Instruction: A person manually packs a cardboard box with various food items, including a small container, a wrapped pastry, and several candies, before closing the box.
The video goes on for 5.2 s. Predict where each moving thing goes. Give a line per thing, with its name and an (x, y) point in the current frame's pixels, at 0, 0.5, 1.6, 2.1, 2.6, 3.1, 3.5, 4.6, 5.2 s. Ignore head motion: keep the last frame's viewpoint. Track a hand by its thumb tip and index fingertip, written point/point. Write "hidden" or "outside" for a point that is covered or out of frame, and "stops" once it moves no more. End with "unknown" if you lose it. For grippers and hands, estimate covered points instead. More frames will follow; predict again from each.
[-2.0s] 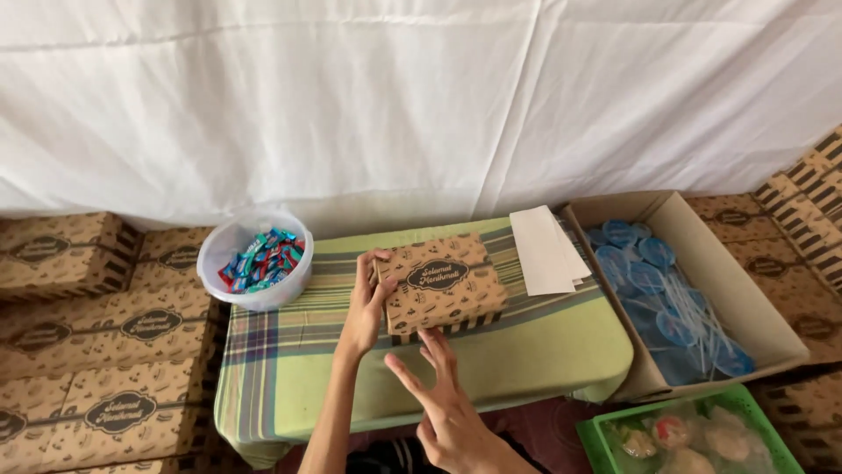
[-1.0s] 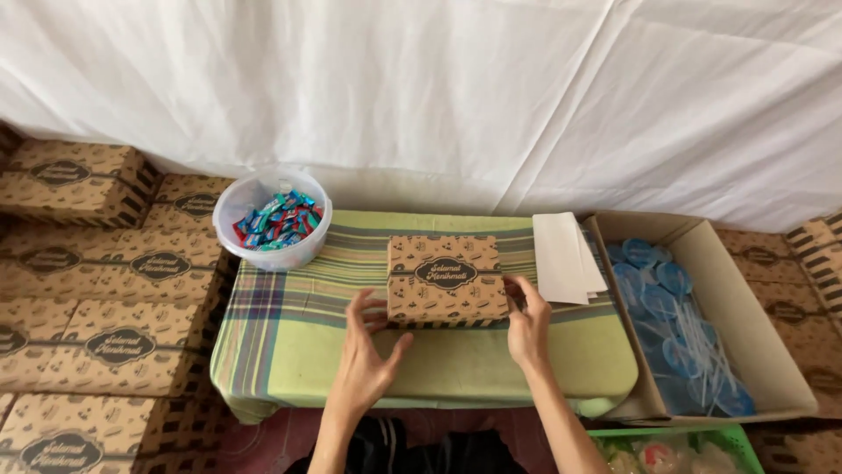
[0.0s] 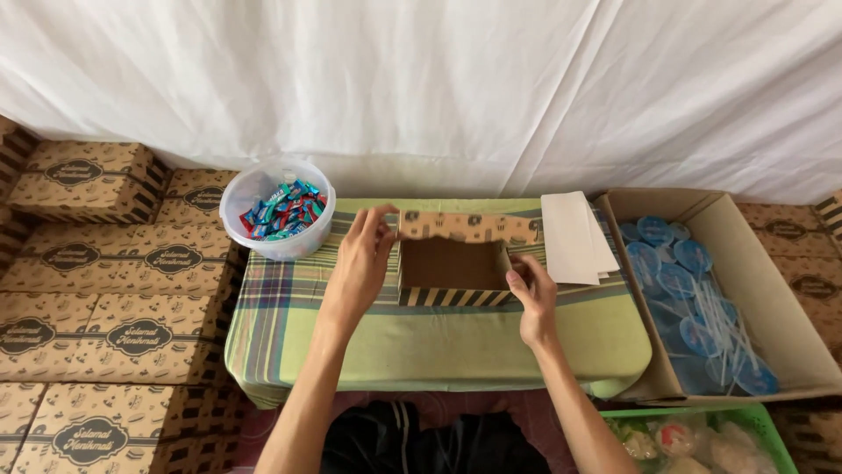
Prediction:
printed brown cardboard snack box: (455, 263) (452, 243) (450, 227) stops
white paper napkin: (570, 238) (570, 238) (570, 238) (580, 234) (570, 231) (505, 253) (452, 238) (463, 226) (455, 240)
left hand: (397, 233)/(399, 208) (408, 156)/(398, 186) (396, 265)/(407, 252) (397, 267)/(394, 255) (398, 267)/(391, 252) (451, 270)/(470, 270) (460, 261)/(451, 272) (418, 238)/(412, 235) (435, 267)/(440, 263)
right hand: (509, 272)/(504, 263) (505, 272)/(502, 260) (525, 274)/(528, 267) (558, 272)/(576, 253) (575, 269)/(581, 267) (561, 269)/(563, 264) (488, 276)/(501, 261) (486, 244)/(484, 233) (468, 208)/(450, 189)

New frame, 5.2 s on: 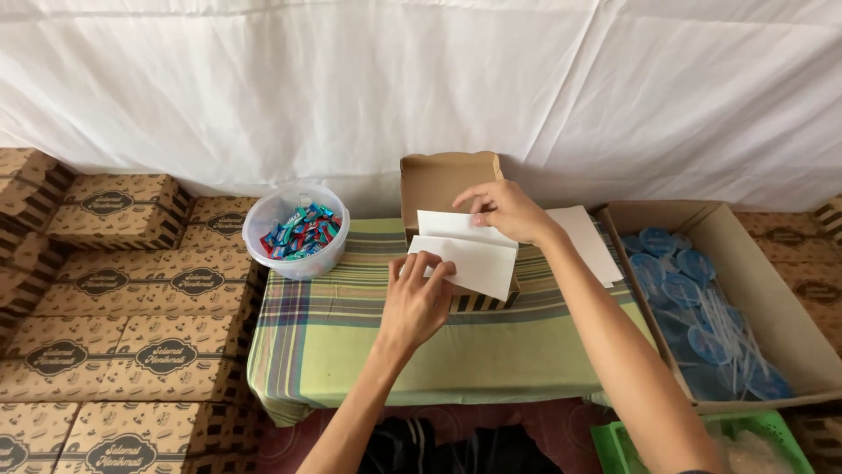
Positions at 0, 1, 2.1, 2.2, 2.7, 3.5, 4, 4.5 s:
left hand: (446, 279)/(451, 275) (465, 296)/(458, 279) (408, 260)/(403, 241) stops
right hand: (476, 224)/(458, 206) (467, 237)/(463, 234) (461, 249)/(456, 246) (441, 269)/(440, 266) (432, 276)/(433, 263) (455, 268)/(432, 247) (451, 268)/(427, 245) (448, 266)/(425, 241)

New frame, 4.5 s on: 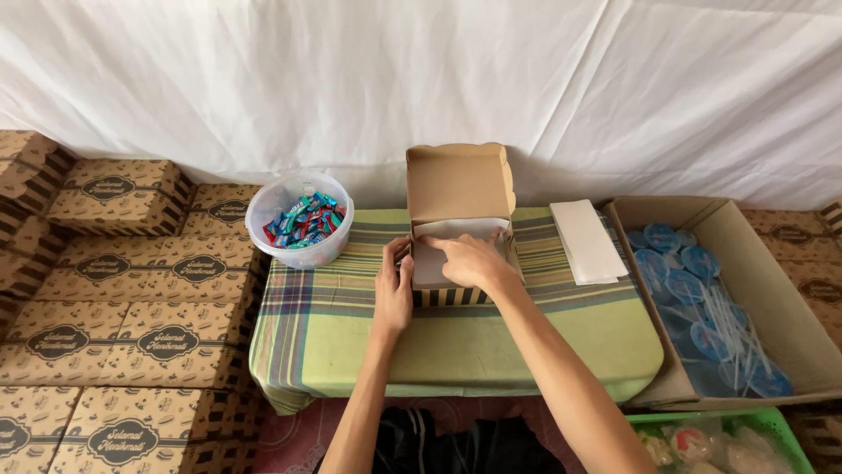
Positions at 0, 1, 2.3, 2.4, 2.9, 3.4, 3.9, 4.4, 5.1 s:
right hand: (452, 260)/(428, 235) (448, 271)/(439, 255) (451, 266)/(441, 245) (452, 268)/(442, 246) (454, 245)/(458, 267) (654, 272)/(658, 267) (662, 359)/(650, 349) (665, 362)/(655, 359) (650, 337)/(647, 343)

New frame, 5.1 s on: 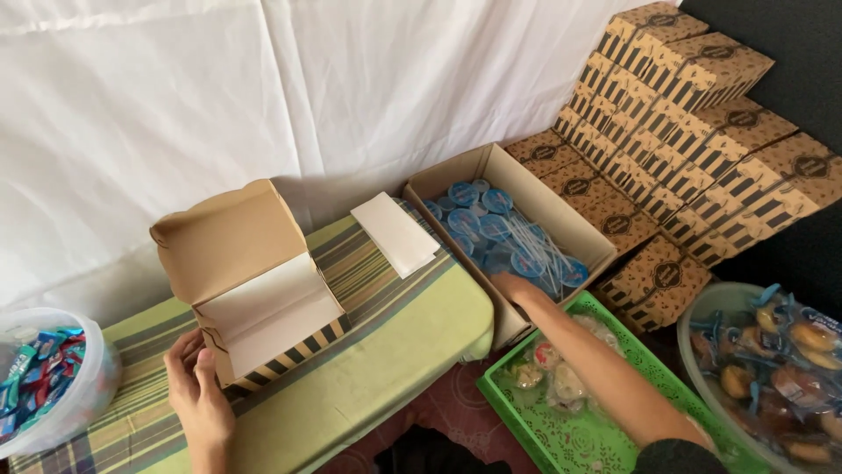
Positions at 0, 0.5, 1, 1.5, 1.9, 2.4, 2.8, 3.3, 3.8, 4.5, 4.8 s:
clear water cup with blue lid: hidden hidden hidden hidden hidden hidden (464, 223) (469, 227) (495, 219) (421, 297) (409, 307)
right hand: (486, 286)/(488, 290) (476, 272)/(471, 260) (469, 268)/(464, 270) (466, 263)/(470, 251) (469, 270)/(476, 236) (465, 272)/(469, 243) (455, 254)/(449, 228) (449, 252)/(451, 231) (478, 226)/(500, 208) (424, 279)/(426, 253) (406, 289)/(409, 268)

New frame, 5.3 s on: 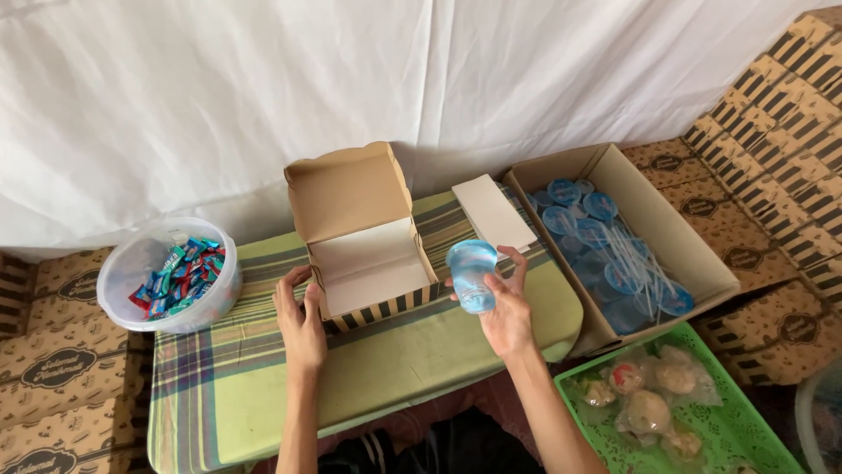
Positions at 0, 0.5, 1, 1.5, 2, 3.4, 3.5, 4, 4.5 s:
clear water cup with blue lid: (472, 274) (468, 275) (470, 275) (471, 272) (466, 261) (336, 283) stops
right hand: (483, 276)/(502, 245) (461, 322)/(480, 233) (454, 311)/(479, 240) (456, 307)/(486, 240) (443, 305)/(482, 220) (357, 273)/(325, 243) (382, 247)/(369, 227) (570, 248)/(566, 235) (609, 271)/(609, 267)

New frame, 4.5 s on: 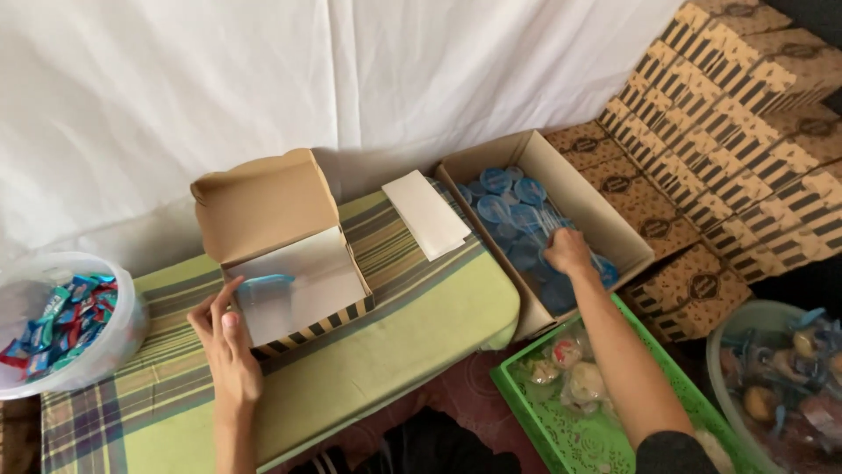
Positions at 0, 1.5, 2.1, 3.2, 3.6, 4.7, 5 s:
thin clear plastic straw: hidden (368, 248) (286, 253) (304, 263) (303, 272) (295, 275) hidden
right hand: (551, 254)/(551, 251) (392, 222)/(389, 227) (328, 239)/(321, 235) (322, 254)/(319, 253) (312, 250)/(307, 259) (332, 264)/(296, 257) (329, 269)/(290, 252)

